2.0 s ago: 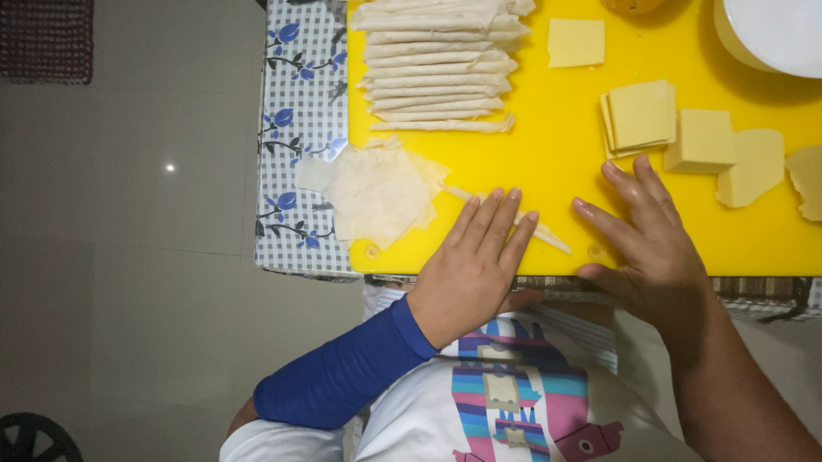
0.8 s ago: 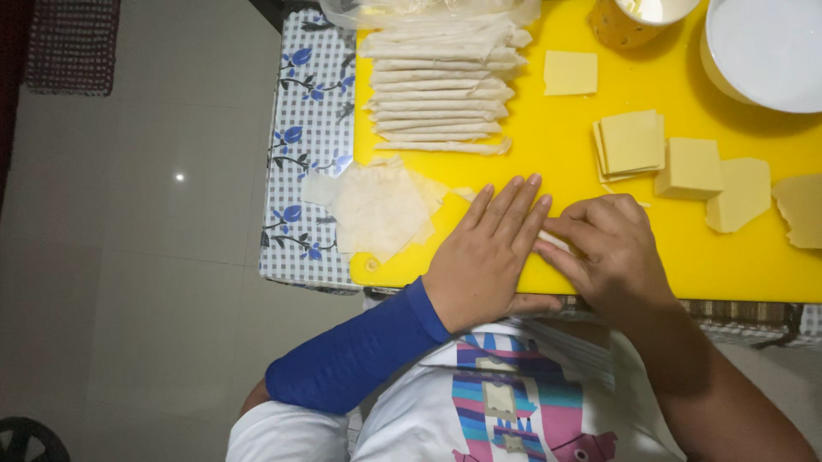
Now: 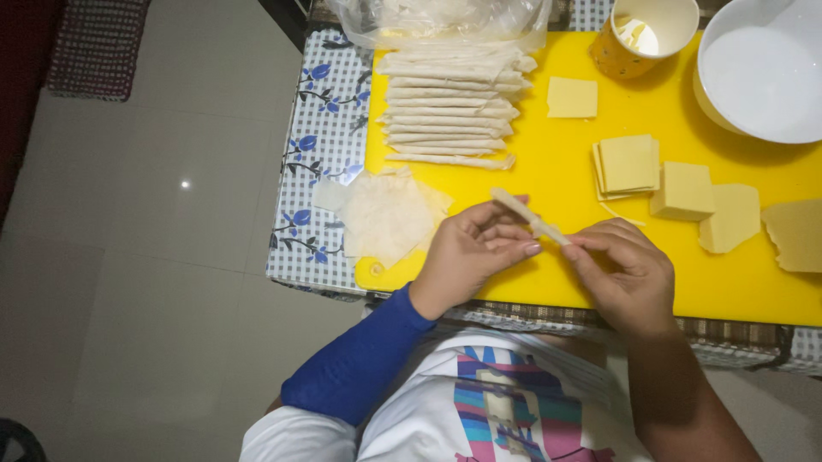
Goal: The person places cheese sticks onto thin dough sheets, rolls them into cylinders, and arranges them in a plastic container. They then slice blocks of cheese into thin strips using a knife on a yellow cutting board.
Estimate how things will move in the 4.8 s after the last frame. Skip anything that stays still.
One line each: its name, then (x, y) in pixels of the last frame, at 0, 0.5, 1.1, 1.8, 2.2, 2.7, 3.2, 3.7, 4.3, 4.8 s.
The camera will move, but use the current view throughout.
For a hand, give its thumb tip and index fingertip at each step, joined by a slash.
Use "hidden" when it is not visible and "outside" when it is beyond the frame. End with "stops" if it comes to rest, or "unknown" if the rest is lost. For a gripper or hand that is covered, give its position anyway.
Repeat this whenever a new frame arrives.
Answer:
single rolled cheese stick: (530, 217) (542, 244) (532, 241) (526, 200) (446, 148) (443, 148) (440, 146) (436, 145) (445, 136) hidden
left hand: (529, 251)/(529, 202) (544, 254)/(546, 235) (549, 261)/(551, 248) (531, 262)/(496, 191) (526, 286)/(501, 240) (525, 290)/(510, 248) (519, 288)/(513, 251) (418, 173)/(422, 150) (429, 151)/(433, 135) outside
right hand: (567, 249)/(573, 244) (560, 267)/(565, 242) (564, 262)/(564, 246) (558, 214)/(561, 195) (466, 152)/(469, 136) (462, 150)/(466, 138) (460, 150)/(461, 139) (452, 150)/(451, 138) (456, 140)/(460, 119) (642, 255)/(646, 234)

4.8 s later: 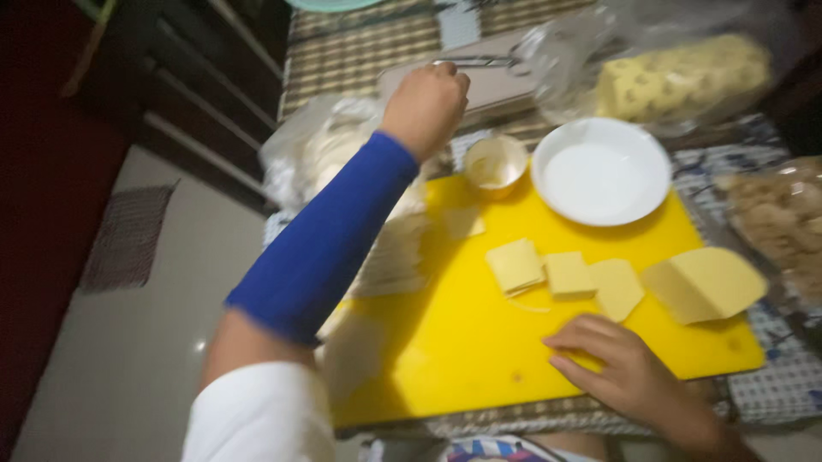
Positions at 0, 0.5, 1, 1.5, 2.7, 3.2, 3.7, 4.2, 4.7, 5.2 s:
metal cheese slicer: (478, 60) (502, 51) (534, 39) hidden (569, 74) stops
pinkish rectangular container lid: (475, 80) (475, 80) (475, 80) (475, 80) (472, 46) (346, 108) (233, 163) (133, 213) (183, 224) (195, 224)
left hand: (454, 101)/(452, 97) (473, 49)/(471, 50) (529, 46)/(511, 45) (585, 39)/(580, 40) (548, 26)/(525, 34) unknown
right hand: (556, 363)/(551, 343) (590, 359)/(593, 346) (598, 360)/(602, 349) (591, 354)/(597, 347) (600, 355)/(601, 347) (601, 351)/(607, 343) (497, 328)/(492, 285) (365, 279)/(338, 209) (357, 282)/(326, 209) (361, 288)/(315, 208)

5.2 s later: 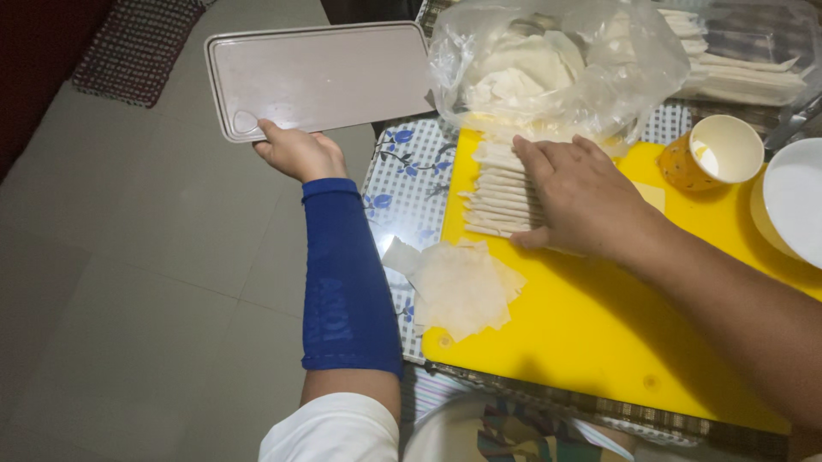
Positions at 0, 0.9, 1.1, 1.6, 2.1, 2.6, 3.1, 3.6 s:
pinkish rectangular container lid: (321, 80) (335, 77) (336, 80) (345, 89) (339, 94) (333, 106) stops
bunch of rolled cheese sticks: (507, 212) (515, 216) (512, 216) (517, 222) (679, 73) (730, 31) (741, 37) (763, 47)
left hand: (262, 125)/(259, 118) (273, 120)/(272, 115) (277, 120)/(275, 117) (287, 121)/(290, 111) (282, 125)/(285, 115) (289, 129)/(290, 117) (288, 134)/(289, 123) (295, 135)/(292, 128)
right hand: (519, 245)/(521, 137) (526, 253)/(522, 184) (527, 249)/(523, 191) (537, 241)/(538, 206) (681, 122)/(671, 68) (743, 57)/(742, 24) (760, 61)/(752, 24) outside

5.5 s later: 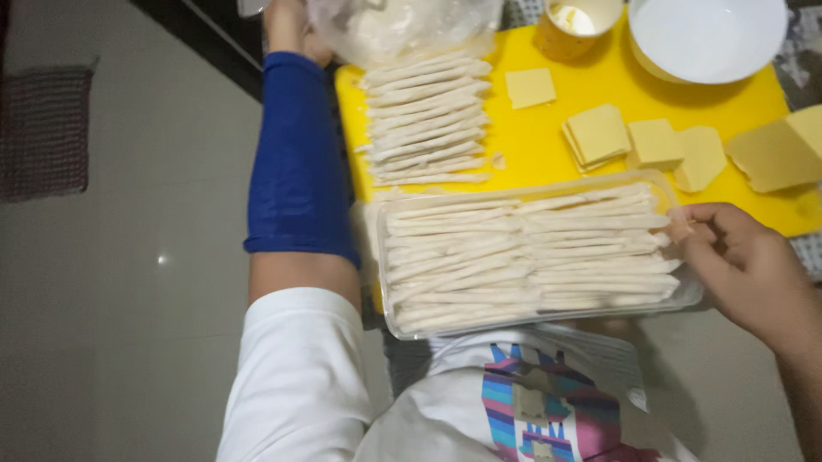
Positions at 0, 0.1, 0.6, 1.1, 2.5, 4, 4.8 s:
clear rectangular plastic container: (533, 254) (532, 255) (533, 240) (519, 235) stops
small bunch of rolled cheese sticks: hidden hidden (444, 105) (444, 105) (443, 114) (476, 200) (434, 202)
left hand: outside outside (411, 134)/(394, 69) (430, 172)/(442, 96) (426, 141)/(432, 116) (449, 203)/(449, 191) (456, 280)/(432, 195)
right hand: (679, 235)/(676, 224) (675, 233)/(673, 225) (683, 203)/(667, 216) (680, 197)/(674, 200) (673, 203)/(672, 203) (668, 202)/(672, 205) (506, 255)/(480, 196)

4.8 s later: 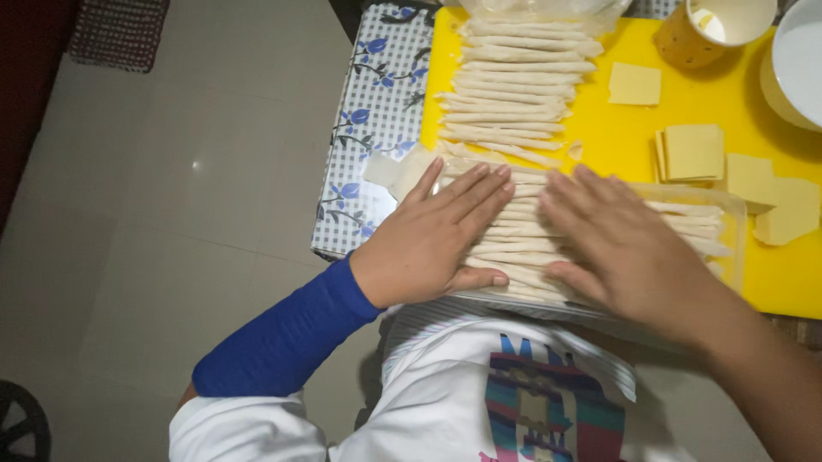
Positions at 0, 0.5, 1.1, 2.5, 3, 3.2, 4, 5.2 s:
large bunch of rolled cheese sticks: (527, 54) (527, 54) (527, 54) (527, 54) (527, 54) (527, 54) (538, 70) (576, 132)
clear plastic bag of dough wrappers: (539, 9) (539, 9) (539, 9) (539, 9) (539, 9) (539, 9) (539, 9) (533, 44)
left hand: (502, 280)/(506, 183) (456, 270)/(474, 202) (454, 260)/(441, 243) (470, 190)/(475, 175) (544, 176)/(542, 110) (541, 78)/(520, 36) (520, 114)/(522, 47) (534, 168)/(562, 99)
right hand: (562, 268)/(557, 199) (547, 298)/(541, 271) (528, 279)/(528, 261) (783, 284)/(781, 268) (820, 267)/(787, 259) (815, 269)/(777, 266) (788, 262)/(776, 265) (764, 253)/(756, 260)

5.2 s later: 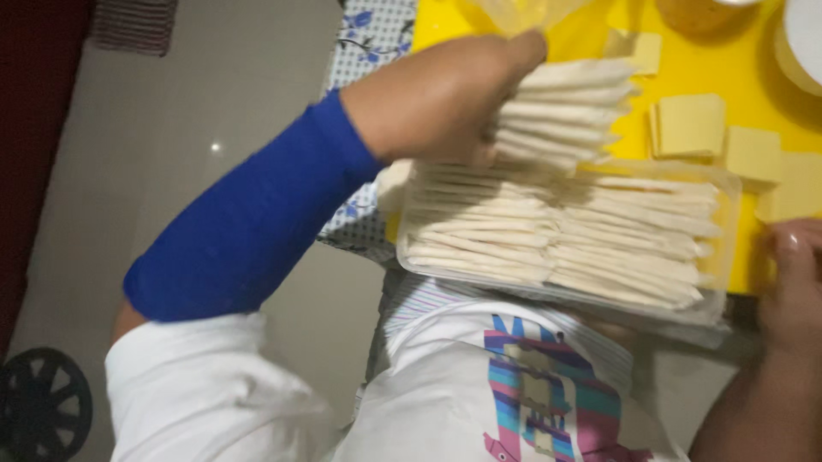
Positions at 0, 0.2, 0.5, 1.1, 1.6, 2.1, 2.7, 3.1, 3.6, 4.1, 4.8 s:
large bunch of rolled cheese sticks: (555, 110) (628, 222) (692, 257) (651, 236) (624, 248) (621, 248) hidden hidden hidden hidden hidden
handful of rolled cheese sticks: (488, 91) (488, 91) (488, 91) (488, 91) (488, 91) (488, 91) (490, 115) (489, 115) (491, 124) (491, 123) (635, 186)
clear plastic bag of dough wrappers: (527, 13) outside stops
left hand: (505, 150)/(530, 74) (553, 242)/(602, 167) (623, 270)/(667, 220) (611, 311)/(656, 208) (564, 314)/(606, 268) (498, 212)/(519, 163) (464, 144)/(487, 78) (458, 145)/(469, 100) (466, 129)/(476, 100) (461, 149)/(471, 119) (572, 195)/(590, 165)
right hand: (785, 243)/(775, 250) (785, 233)/(778, 242) (804, 230)/(794, 228) (657, 290)/(693, 212) (643, 302)/(652, 237) (668, 316)/(746, 212) (706, 286)/(765, 251) (715, 287)/(747, 279) (739, 284)/(746, 255) (729, 266)/(730, 258) (726, 255)/(732, 255)

